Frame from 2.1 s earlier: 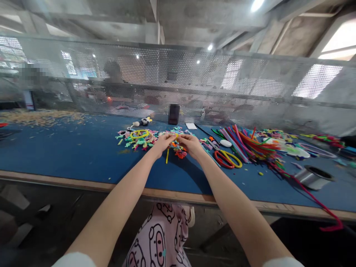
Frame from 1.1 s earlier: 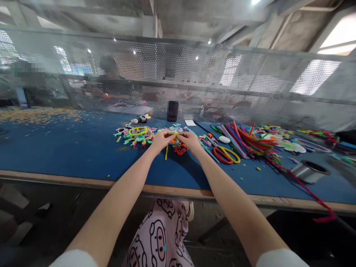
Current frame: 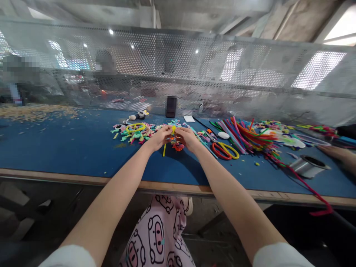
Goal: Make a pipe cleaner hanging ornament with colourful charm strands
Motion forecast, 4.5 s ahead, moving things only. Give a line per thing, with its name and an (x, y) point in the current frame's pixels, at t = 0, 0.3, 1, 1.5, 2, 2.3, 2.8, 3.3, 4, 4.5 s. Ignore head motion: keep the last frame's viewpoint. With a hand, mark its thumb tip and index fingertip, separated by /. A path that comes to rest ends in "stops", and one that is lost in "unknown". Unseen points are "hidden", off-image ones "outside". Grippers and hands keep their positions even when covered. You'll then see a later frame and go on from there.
scissors with red and yellow handles: (220, 148) (220, 148) (220, 148) (220, 148) (220, 148) (220, 148) (220, 148) (218, 139) (216, 128) (194, 131)
left hand: (176, 130)/(174, 131) (176, 130)/(173, 132) (173, 130)/(174, 131) (170, 128)/(172, 130) (173, 131)/(174, 132) (172, 129)/(172, 130) (176, 132)/(175, 133) (173, 129)/(171, 127) (172, 126)/(171, 127) (172, 123)/(171, 123)

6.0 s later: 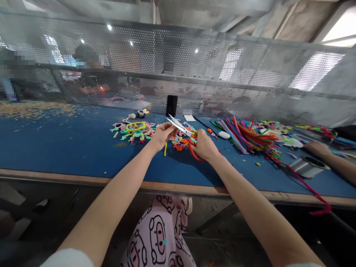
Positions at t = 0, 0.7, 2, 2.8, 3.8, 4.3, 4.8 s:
small yellow pipe cleaner charm: (173, 126) (170, 126) (171, 128) (175, 130) stops
scissors with red and yellow handles: (191, 137) (203, 132) (195, 139) (213, 142) (216, 143) stops
left hand: (178, 126)/(176, 127) (173, 126)/(173, 127) (175, 131)/(176, 133) (177, 133)/(174, 131) (180, 134)/(177, 137) stops
right hand: (186, 142)/(194, 136) (196, 135)/(205, 134) (190, 145)/(196, 137) (212, 136)/(215, 134) (177, 134)/(177, 136) stops

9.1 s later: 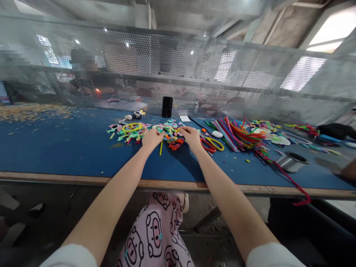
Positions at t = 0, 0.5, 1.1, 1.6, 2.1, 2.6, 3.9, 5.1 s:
light blue pipe cleaner: hidden hidden (175, 131) (173, 128) (172, 139) (171, 138) (166, 129) hidden
yellow ring with colourful charm strands: (132, 128) (132, 128) (132, 128) (132, 128) (132, 128) (132, 128) (132, 128) (139, 118)
left hand: (165, 132)/(161, 139) (166, 140)/(165, 136) (166, 137)/(167, 132) (169, 127)/(171, 132) (168, 125)/(169, 129) (166, 125)/(167, 126) (167, 130)/(169, 127) (146, 123)/(149, 122)
right hand: (179, 129)/(178, 129) (171, 140)/(170, 138) (174, 136)/(173, 136) (179, 125)/(178, 130) (178, 127)/(177, 127) (177, 128)/(178, 128) (169, 135)/(169, 132) (183, 131)/(185, 125)

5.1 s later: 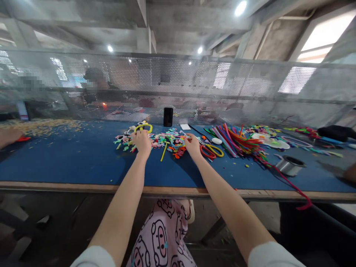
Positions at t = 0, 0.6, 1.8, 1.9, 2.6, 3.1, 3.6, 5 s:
yellow ring with colourful charm strands: (143, 130) (175, 131) (178, 103) (180, 98) (176, 90) (176, 96) (171, 95) (179, 97)
left hand: (149, 134)/(151, 132) (168, 138)/(169, 130) (157, 134)/(154, 127) (158, 134)/(156, 127) (187, 104)/(181, 97) (178, 94)/(182, 94) (177, 95)/(179, 96) (187, 109)/(190, 110)
right hand: (183, 139)/(184, 134) (178, 138)/(177, 137) (186, 94)/(186, 93) (187, 87)/(187, 86) (181, 79)/(181, 79) (180, 81)/(180, 81) (176, 82)/(176, 81) (185, 92)/(183, 90)

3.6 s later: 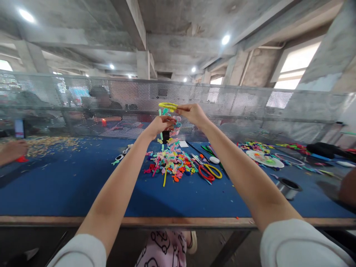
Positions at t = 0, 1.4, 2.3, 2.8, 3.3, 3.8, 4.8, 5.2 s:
yellow ring with colourful charm strands: (170, 125) (177, 126) (179, 127) (177, 127) (176, 127) (177, 130) (182, 105) (180, 105)
left hand: (175, 121)/(177, 122) (184, 133)/(187, 134) (181, 131)/(179, 133) (183, 133)/(182, 127) (181, 130)/(179, 126) (181, 129)/(178, 125) (158, 121)/(157, 119) (175, 133)/(173, 123)
right hand: (174, 111)/(174, 109) (182, 119)/(180, 116) (185, 119)/(183, 117) (182, 120)/(180, 118) (181, 121)/(179, 119) (181, 122)/(179, 120) (190, 79)/(190, 76) (189, 77)/(190, 76)

